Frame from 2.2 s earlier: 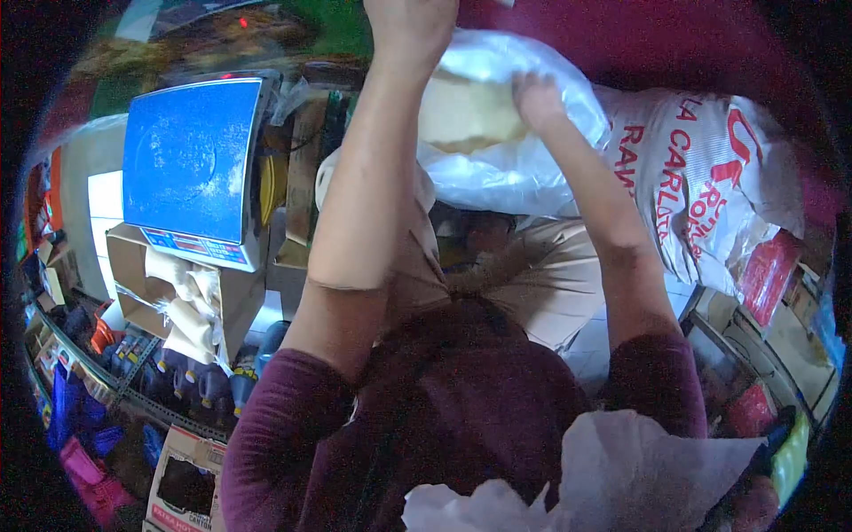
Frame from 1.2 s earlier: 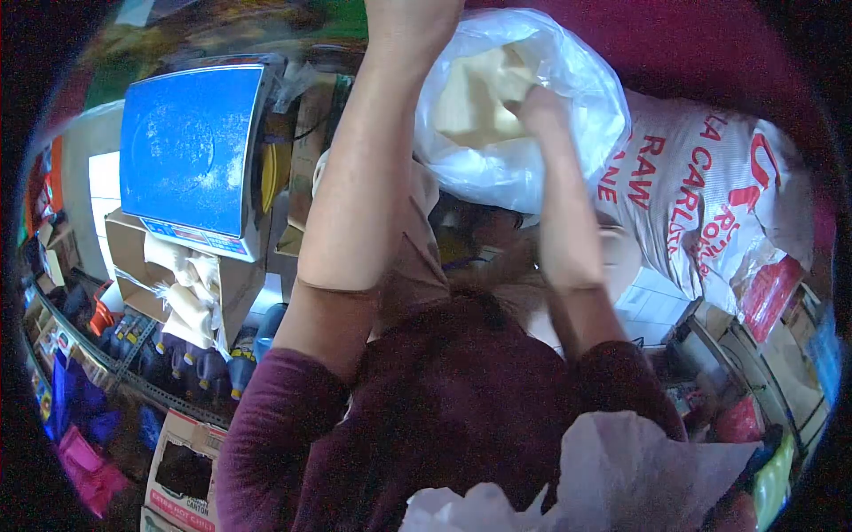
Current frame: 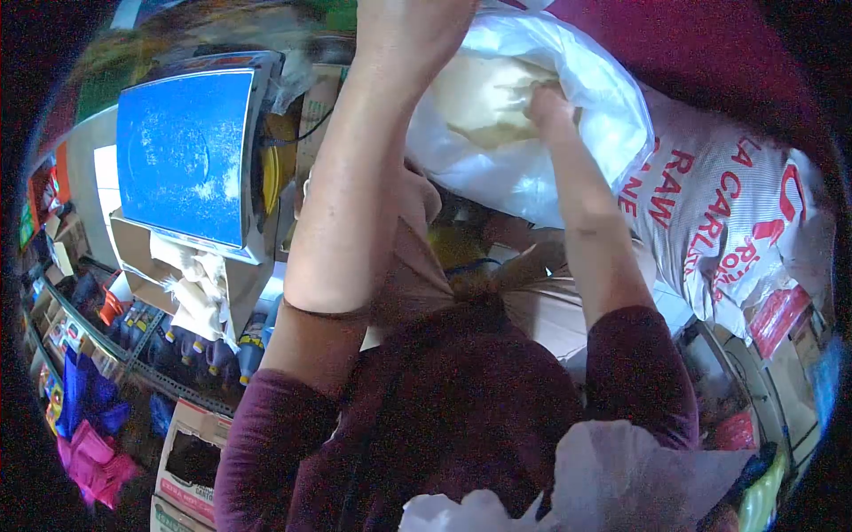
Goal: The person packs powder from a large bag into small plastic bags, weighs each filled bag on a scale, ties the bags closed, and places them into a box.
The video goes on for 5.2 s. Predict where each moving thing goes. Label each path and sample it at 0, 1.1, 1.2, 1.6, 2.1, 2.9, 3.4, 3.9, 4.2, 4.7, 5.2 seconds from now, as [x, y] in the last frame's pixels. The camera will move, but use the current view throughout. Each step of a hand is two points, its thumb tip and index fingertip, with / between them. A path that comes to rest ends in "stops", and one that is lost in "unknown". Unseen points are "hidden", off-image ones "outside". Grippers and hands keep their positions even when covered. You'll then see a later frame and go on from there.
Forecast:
clear plastic bottle scoop: [514, 97] [615, 149] [616, 158] [605, 178] [625, 194] [528, 87] [465, 110] [518, 118] [600, 120] [589, 122] [636, 102]
small clear plastic bag: hidden [557, 107] [564, 133] [571, 162] [585, 158] [518, 63] [504, 30] [509, 61] [532, 86] [551, 101] [529, 64]
left hand: outside [541, 114]/[590, 79] [549, 148]/[605, 106] [562, 174]/[596, 130] [578, 182]/[607, 133] [486, 44]/[511, 2] [479, 37]/outside [485, 69]/[522, 25] [509, 101]/[544, 46] [550, 119]/[573, 65] [509, 65]/[524, 5]
right hand: [505, 108]/[513, 86] [617, 197]/[650, 150] [619, 208]/[651, 158] [608, 207]/[638, 172] [669, 219]/[671, 194] [540, 98]/[541, 87] [475, 115]/[474, 99] [545, 139]/[549, 96] [616, 166]/[635, 118] [628, 126]/[631, 104] [645, 144]/[663, 98]

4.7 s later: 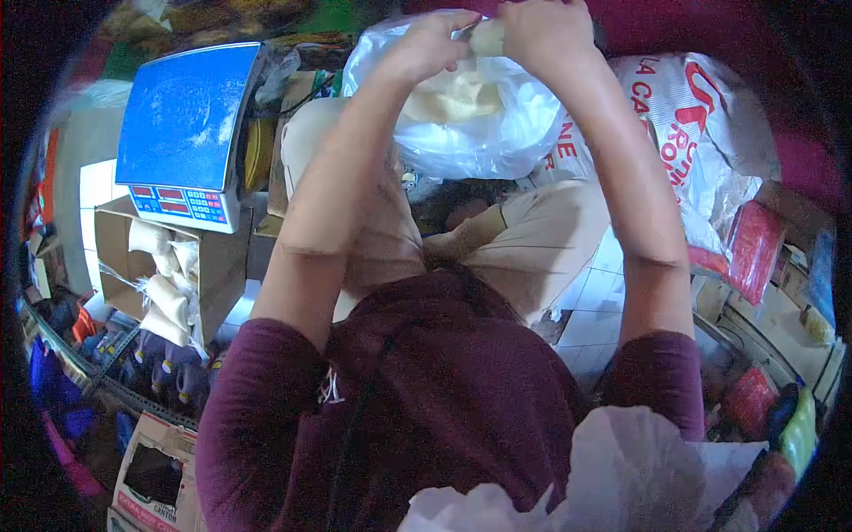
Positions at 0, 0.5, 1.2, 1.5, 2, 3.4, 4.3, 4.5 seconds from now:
clear plastic bottle scoop: [493, 37] [521, 19] [443, 87] [411, 102] [458, 75] [448, 95] [417, 105] [436, 88]
small clear plastic bag: [469, 40] [451, 22] outside outside [437, 14] [453, 15] [443, 10] [440, 13]
left hand: [469, 47]/[480, 17] [436, 21]/outside outside outside [419, 18]/outside [437, 9]/outside [431, 14]/outside [426, 18]/outside
right hand: [516, 28]/[518, 21] [534, 39]/[541, 14] [452, 83]/[454, 82] [420, 107]/[419, 97] [482, 84]/[478, 61] [471, 90]/[470, 85] [429, 108]/[428, 94] [453, 92]/[451, 75]

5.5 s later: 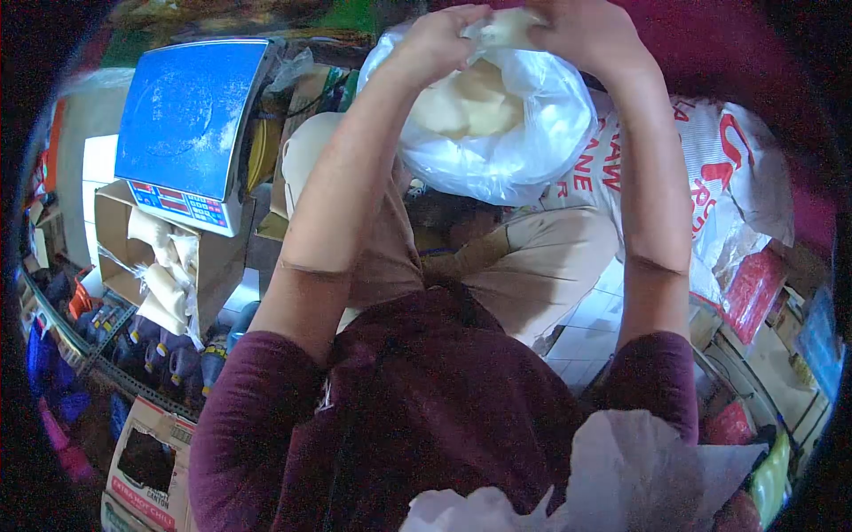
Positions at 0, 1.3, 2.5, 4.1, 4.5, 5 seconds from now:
clear plastic bottle scoop: [514, 27] [464, 111] [520, 89] [482, 117] stops
small clear plastic bag: [474, 40] [468, 30] [474, 49] [103, 127] [121, 138] [152, 116]
right hand: [541, 28]/[548, 18] [474, 125]/[473, 107] [536, 118]/[553, 86] [583, 209]/[611, 156] [564, 198]/[579, 149] [540, 201]/[544, 158]

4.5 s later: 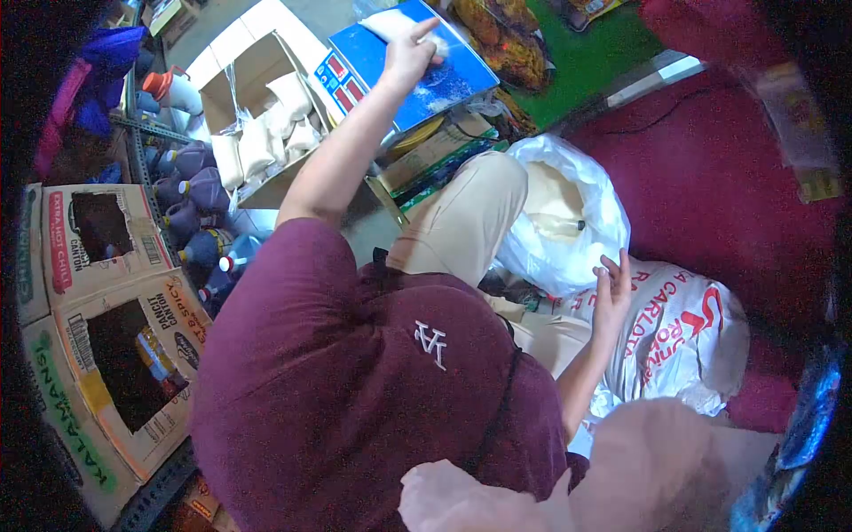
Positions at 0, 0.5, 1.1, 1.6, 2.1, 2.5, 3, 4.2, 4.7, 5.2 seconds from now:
clear plastic bottle scoop: [555, 226] [555, 226] [555, 226] [555, 226] [553, 224] [541, 227] [536, 228] [580, 171] [484, 115] [466, 96]
small clear plastic bag: [397, 29] [407, 42] [417, 56] stops
left hand: [431, 46]/[437, 20] [432, 70]/[434, 48] [448, 101]/[427, 64] [527, 193]/[535, 149] [520, 180]/[527, 143] [523, 181]/[531, 156] [527, 187]/[534, 165] [531, 204]/[543, 197] [540, 232]/[545, 225] [549, 228]/[559, 205]
right hand: [603, 272]/[621, 250] [588, 269]/[600, 248] [578, 266]/[587, 248] [566, 236]/[572, 222] [558, 224]/[558, 219] [561, 233]/[561, 230] [556, 241]/[553, 241] [573, 188]/[593, 178] [491, 134]/[509, 110] [476, 110]/[490, 94]

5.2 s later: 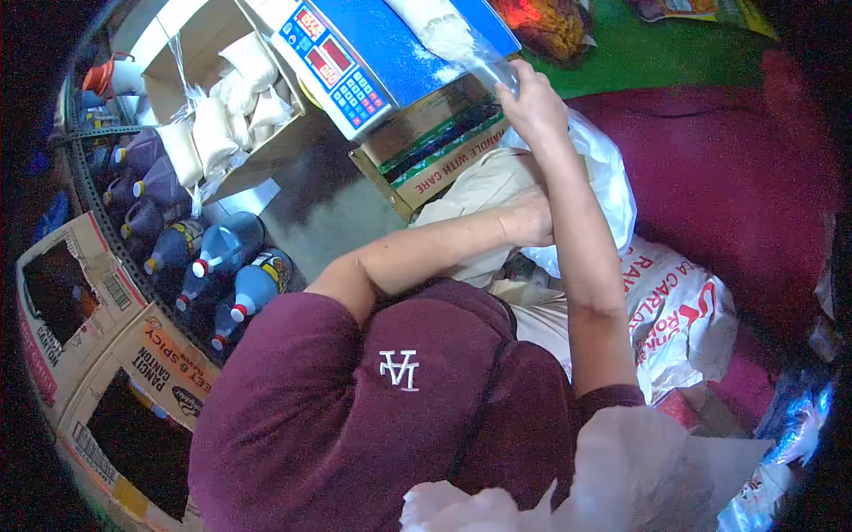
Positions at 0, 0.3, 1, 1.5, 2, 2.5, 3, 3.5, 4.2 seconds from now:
clear plastic bottle scoop: [487, 66] [484, 63] [458, 41] [452, 42] [464, 50] [465, 53] [469, 52] [490, 70] [607, 171]
left hand: [578, 239]/[590, 214] [576, 235]/[583, 214] [571, 239]/[578, 224] [579, 234]/[582, 214] [582, 237]/[579, 215] [581, 239]/[575, 217] [580, 239]/[576, 217] [561, 232]/[568, 219] [560, 225]/[567, 221]
right hand: [499, 86]/[515, 66] [493, 79]/[512, 57] [455, 55]/[483, 35] [452, 55]/[476, 32] [472, 71]/[493, 48] [476, 75]/[496, 51] [484, 77]/[500, 54] [502, 95]/[516, 67] [598, 192]/[617, 177]

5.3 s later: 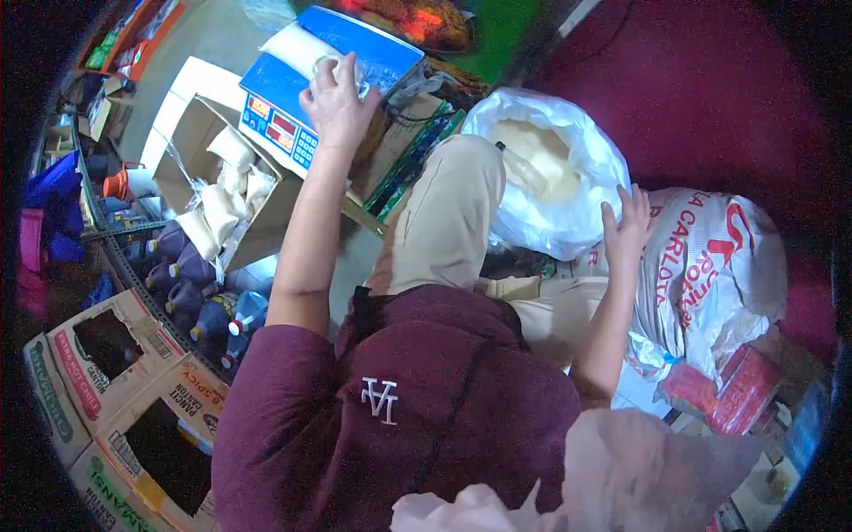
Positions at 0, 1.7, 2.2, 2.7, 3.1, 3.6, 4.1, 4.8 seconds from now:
small clear plastic bag: [301, 52] hidden hidden [535, 167] [487, 182] [481, 189] [481, 163] [473, 164]

